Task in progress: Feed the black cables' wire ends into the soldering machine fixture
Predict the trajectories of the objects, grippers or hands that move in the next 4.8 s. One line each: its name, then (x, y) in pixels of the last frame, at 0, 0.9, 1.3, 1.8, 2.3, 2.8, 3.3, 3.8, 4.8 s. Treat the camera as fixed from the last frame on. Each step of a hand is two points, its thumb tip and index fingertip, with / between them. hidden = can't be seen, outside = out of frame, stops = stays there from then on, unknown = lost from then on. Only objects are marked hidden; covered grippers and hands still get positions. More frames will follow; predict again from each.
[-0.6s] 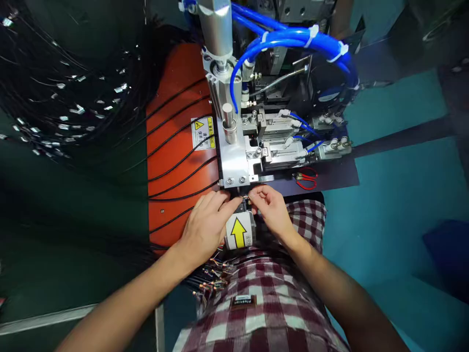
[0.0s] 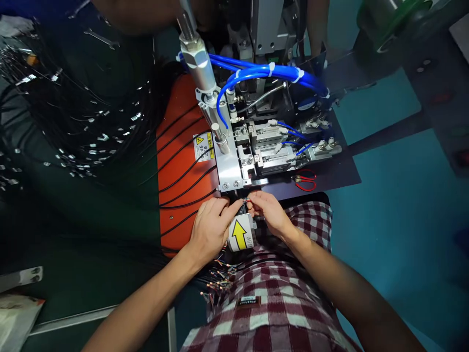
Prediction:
black cable with stripped wire ends: (162, 235) (156, 210) stops
black cable with stripped wire ends: hidden hidden hidden hidden (139, 262) outside (110, 298) (106, 291) (132, 290)
left hand: (231, 213)/(241, 201) (203, 226)/(199, 205) (207, 228)/(205, 205) (204, 217)/(201, 195) (189, 255)/(195, 247) outside (177, 276)/(194, 261) (173, 260)/(178, 257) (220, 261)/(225, 252)
right hand: (247, 192)/(250, 204) (253, 192)/(252, 201) (261, 241)/(267, 247) (254, 240)/(259, 244) (262, 254)/(266, 258) (260, 251)/(263, 258) (244, 258)/(243, 258) (242, 255)/(236, 250) (226, 248)/(231, 252)

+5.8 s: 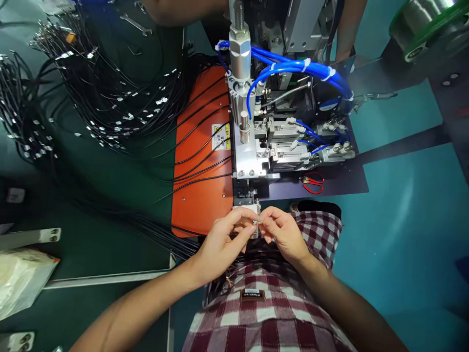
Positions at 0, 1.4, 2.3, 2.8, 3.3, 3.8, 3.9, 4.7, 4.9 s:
left hand: (256, 227)/(258, 221) (254, 219)/(249, 226) (254, 225)/(256, 230) (256, 229)/(256, 232) (256, 219)/(249, 221) (246, 216)/(243, 218) stops
right hand: (261, 217)/(260, 224) (261, 215)/(259, 221) (261, 225)/(263, 228) (262, 222)/(261, 227) (255, 219)/(256, 223) (250, 217)/(251, 222) stops

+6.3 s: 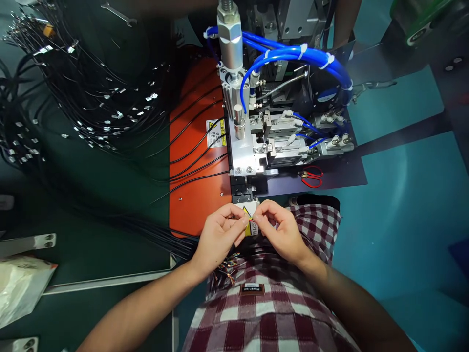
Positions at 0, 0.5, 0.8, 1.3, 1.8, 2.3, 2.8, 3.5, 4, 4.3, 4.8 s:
black cable with stripped wire ends: (173, 232) (173, 230) (174, 228) (173, 210) stops
left hand: (249, 216)/(244, 222) (248, 216)/(245, 217) (249, 214)/(245, 218) (237, 199)/(250, 192) stops
right hand: (254, 215)/(256, 222) (252, 213)/(254, 221) (254, 216)/(256, 224) (260, 186)/(262, 193) (256, 185)/(258, 192) (257, 185)/(259, 193) (256, 185)/(258, 193) (259, 187)/(258, 190) (259, 187)/(258, 191) (260, 185)/(258, 187) (258, 186)/(257, 191)

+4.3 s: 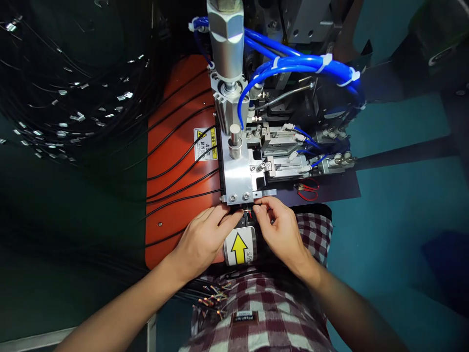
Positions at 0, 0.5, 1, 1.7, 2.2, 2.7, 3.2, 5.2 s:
left hand: (232, 224)/(242, 213) (232, 224)/(242, 212) (230, 223)/(240, 214) (223, 227)/(239, 213) (232, 226)/(244, 212) (236, 222)/(244, 211) (206, 239)/(208, 213) (145, 59)/(141, 52)
right hand: (257, 206)/(253, 207) (254, 207)/(253, 212) (254, 210)/(253, 215) (257, 213)/(255, 218) (256, 207)/(254, 213) stops

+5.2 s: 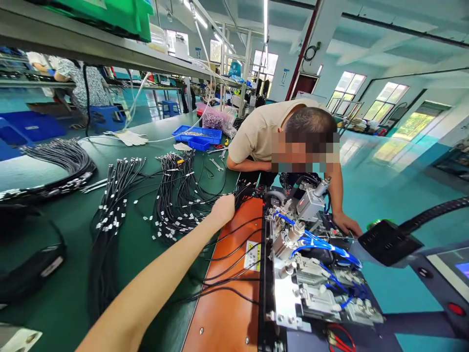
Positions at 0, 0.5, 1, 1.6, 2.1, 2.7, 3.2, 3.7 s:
black cable with metal connector: (205, 206) (173, 296) (159, 351) outside outside outside outside outside
left hand: (240, 205)/(238, 201) (198, 307)/(202, 319) (183, 337)/(191, 330) outside outside outside outside outside

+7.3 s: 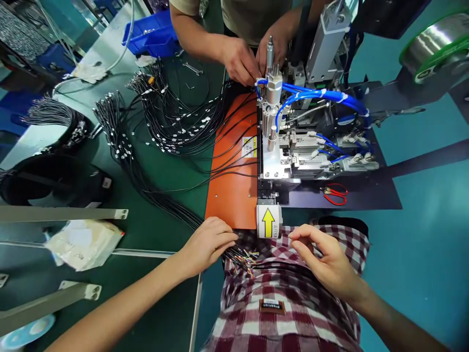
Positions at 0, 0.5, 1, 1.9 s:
left hand: (234, 242)/(240, 241) (190, 224)/(201, 222) (184, 222)/(188, 221) (192, 218)/(196, 218)
right hand: (295, 242)/(291, 240) (293, 247)/(288, 246) (290, 246)/(285, 246) (269, 244)/(267, 217)

